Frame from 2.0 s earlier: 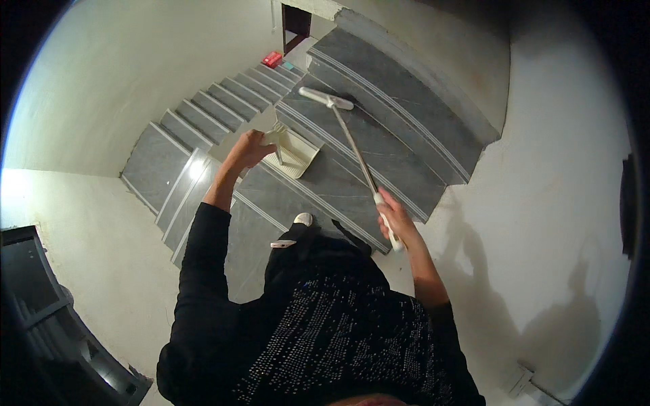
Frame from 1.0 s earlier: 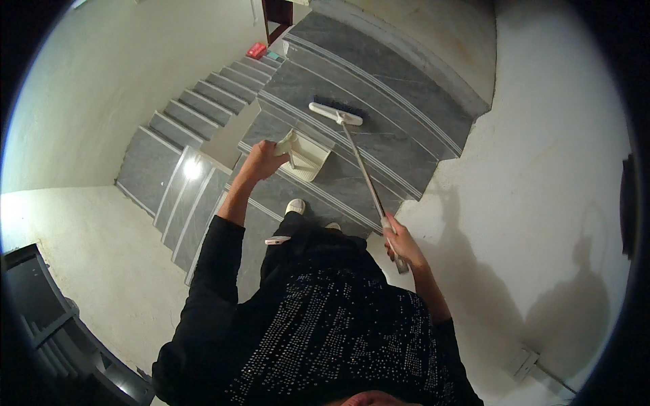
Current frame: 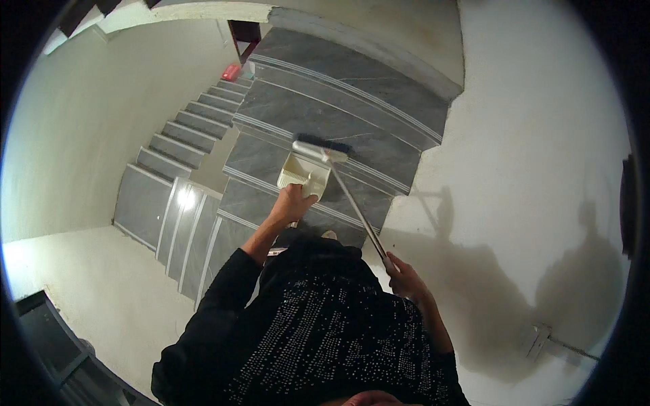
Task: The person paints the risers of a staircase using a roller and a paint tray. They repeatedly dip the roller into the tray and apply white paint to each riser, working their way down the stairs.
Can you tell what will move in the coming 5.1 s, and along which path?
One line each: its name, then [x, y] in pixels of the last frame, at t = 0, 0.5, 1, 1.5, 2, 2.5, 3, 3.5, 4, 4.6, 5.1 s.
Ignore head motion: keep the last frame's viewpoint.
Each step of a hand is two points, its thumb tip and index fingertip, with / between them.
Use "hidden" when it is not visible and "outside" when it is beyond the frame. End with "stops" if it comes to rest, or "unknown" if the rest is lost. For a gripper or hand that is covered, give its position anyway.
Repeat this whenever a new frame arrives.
white broom with metal handle: [360, 213] [390, 201] [383, 244] [400, 226] [408, 236] [396, 254] [410, 228] [407, 261] [408, 235] [417, 219] [407, 266]
cream long-handled dustpan: [305, 175] [327, 187] [334, 189] [361, 202] [364, 201] [375, 206] [378, 206] [379, 210] [382, 211] [399, 214] [397, 213]
left hand: [314, 197]/[307, 190] [330, 208]/[325, 201] [350, 213]/[342, 218] [369, 225]/[363, 229] [382, 227]/[372, 233] [398, 233]/[389, 238] [401, 239]/[395, 242] [403, 235]/[395, 242] [416, 247]/[408, 250] [429, 245]/[420, 251] [429, 243]/[421, 250]
right hand: [387, 267]/[388, 255] [399, 247]/[401, 234] [410, 294]/[408, 282] [401, 265]/[403, 254] [415, 283]/[415, 272] [401, 292]/[402, 280] [410, 269]/[412, 258] [413, 306]/[417, 289] [407, 283]/[411, 271] [414, 272]/[417, 260] [410, 307]/[411, 297]

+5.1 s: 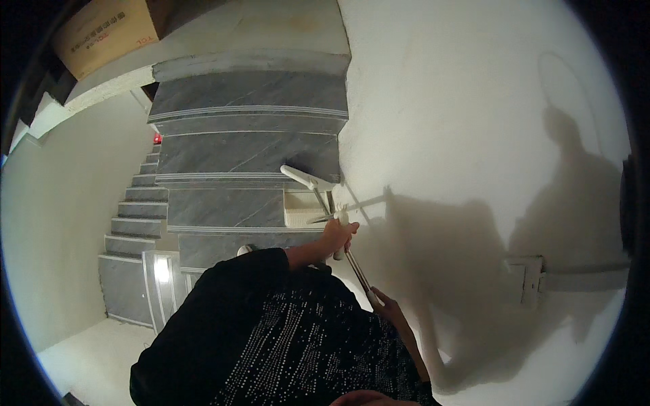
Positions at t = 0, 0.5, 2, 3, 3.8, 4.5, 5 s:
white broom with metal handle: [349, 256] [335, 212] [343, 232] [347, 261] [337, 262] [310, 231] [290, 203]
cream long-handled dustpan: [308, 208] [309, 210] [306, 210] [306, 211] [276, 210] [221, 208] [201, 213]
left hand: [357, 224]/[352, 234] [357, 225]/[351, 235] [356, 225]/[351, 236] [351, 224]/[343, 235] [307, 230]/[301, 236] [243, 231]/[240, 229] [212, 231]/[212, 231]
right hand: [370, 297]/[371, 286] [358, 272]/[359, 262] [362, 280]/[364, 271] [372, 307]/[374, 299] [365, 301]/[365, 291] [341, 284]/[340, 266] [314, 249]/[317, 235]

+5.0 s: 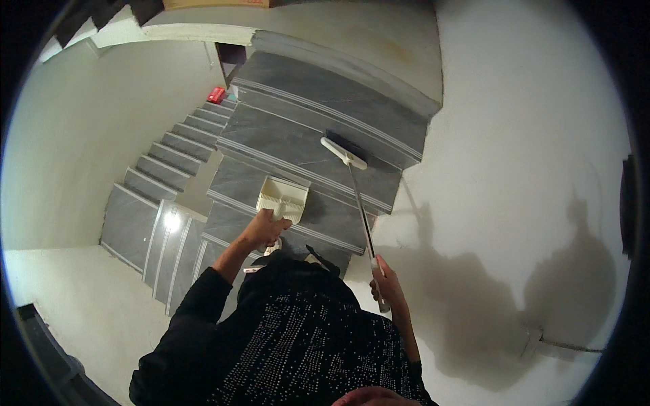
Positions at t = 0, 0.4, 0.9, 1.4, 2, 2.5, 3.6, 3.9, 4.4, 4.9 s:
white broom with metal handle: [365, 223] [335, 226] [329, 198] [317, 204] [307, 197] [294, 183] [276, 177] [278, 161] [273, 178] [268, 172]
cream long-handled dustpan: [282, 201] [259, 193] [244, 188] [225, 180] [226, 184] [221, 182] [208, 184] [208, 183] [207, 182] [213, 180]
left hand: [289, 223]/[286, 223] [264, 209]/[258, 214] [244, 199]/[236, 205] [222, 190]/[217, 192] [220, 183]/[213, 182] [211, 180]/[206, 176] [193, 171]/[189, 170] stops
right hand: [375, 271]/[377, 258] [361, 286]/[363, 270] [345, 245]/[348, 229] [359, 259]/[357, 240] [329, 237]/[330, 218] [317, 218]/[318, 199] [303, 203]/[302, 186] [301, 187]/[302, 170] [303, 202]/[301, 184] [281, 199]/[281, 182]

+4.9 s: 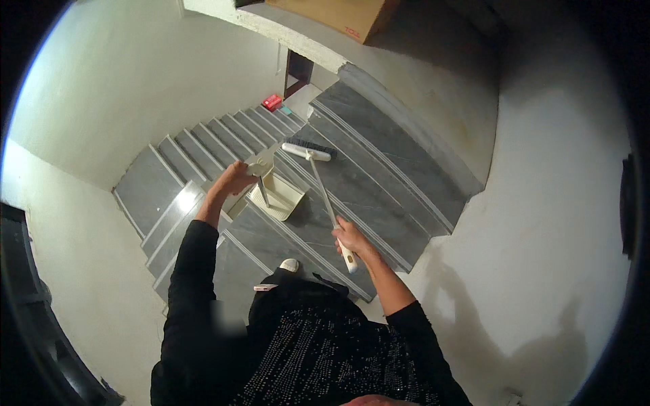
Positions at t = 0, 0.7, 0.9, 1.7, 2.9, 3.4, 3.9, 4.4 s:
white broom with metal handle: [328, 205] [364, 226] [352, 246] [369, 276] [395, 299] [369, 289] [350, 276] [405, 286]
cream long-handled dustpan: [274, 194] [295, 203] [299, 205] [327, 225] [326, 216] stops
left hand: [256, 179]/[251, 178] [270, 195]/[266, 192] [274, 199]/[270, 194] [302, 213]/[293, 213] [301, 220]/[292, 220] [311, 229]/[303, 231] [306, 224]/[297, 225] [294, 209]/[286, 211]
right hand: [334, 235]/[336, 218] [364, 260]/[368, 245] [354, 281]/[359, 263] [372, 310]/[372, 294] [385, 332]/[387, 322] [356, 318]/[358, 310] [359, 327]/[357, 309] [387, 304]/[390, 296]

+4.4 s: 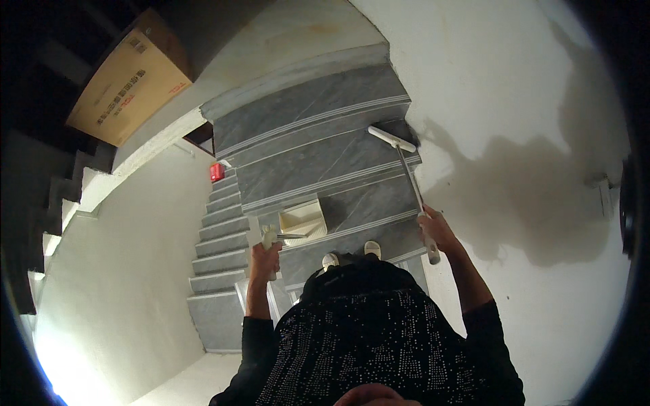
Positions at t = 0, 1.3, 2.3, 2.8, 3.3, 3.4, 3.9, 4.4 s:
white broom with metal handle: [416, 191] [377, 194] [306, 211] [311, 219] [276, 203] [280, 213] [293, 222] [308, 226]
cream long-handled dustpan: [300, 223] [276, 229] [251, 246] [250, 248] [248, 248] [247, 249] [250, 248] [257, 247]
left hand: [280, 244]/[277, 251] [262, 250]/[259, 255] [252, 257]/[251, 261] [247, 253]/[247, 256] [240, 253]/[240, 255] stops
right hand: [418, 220]/[416, 209] [398, 232]/[396, 216] [347, 229]/[341, 211] [349, 230]/[342, 213] [301, 215]/[298, 201] [306, 224]/[301, 208] [335, 230]/[326, 214] [348, 236]/[338, 222]

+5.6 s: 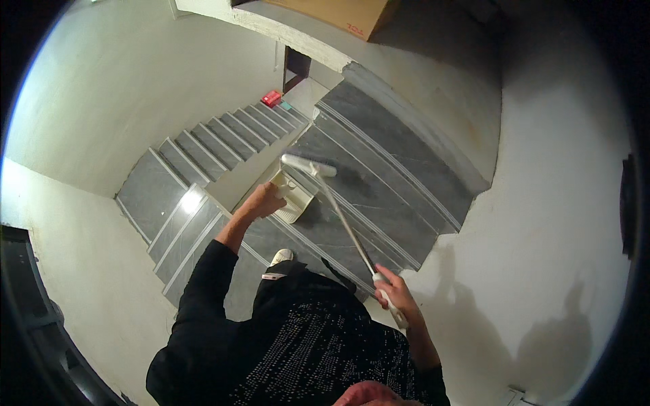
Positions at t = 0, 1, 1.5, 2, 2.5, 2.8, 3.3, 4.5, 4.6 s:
white broom with metal handle: [352, 235] [373, 239] [363, 272] [375, 263] [394, 309] [401, 304] [372, 302] [370, 290] [370, 291]
cream long-handled dustpan: [290, 198] [316, 215] [327, 224] [341, 231] [348, 233] [348, 234] [350, 238] [332, 221] [333, 221]
left hand: [283, 202]/[277, 200] [314, 230]/[302, 230] [331, 235]/[320, 239] [342, 251]/[334, 254] [347, 261]/[342, 262] [348, 260]/[343, 261] [344, 258]/[339, 259] [323, 235]/[316, 236] [323, 235]/[315, 236]
right hand: [376, 282]/[377, 265] [382, 284]/[383, 269] [379, 320]/[378, 307] [373, 303]/[377, 290] [388, 353]/[389, 343] [388, 329]/[391, 322] [371, 342]/[370, 332] [378, 325]/[375, 315] [379, 328]/[375, 319]

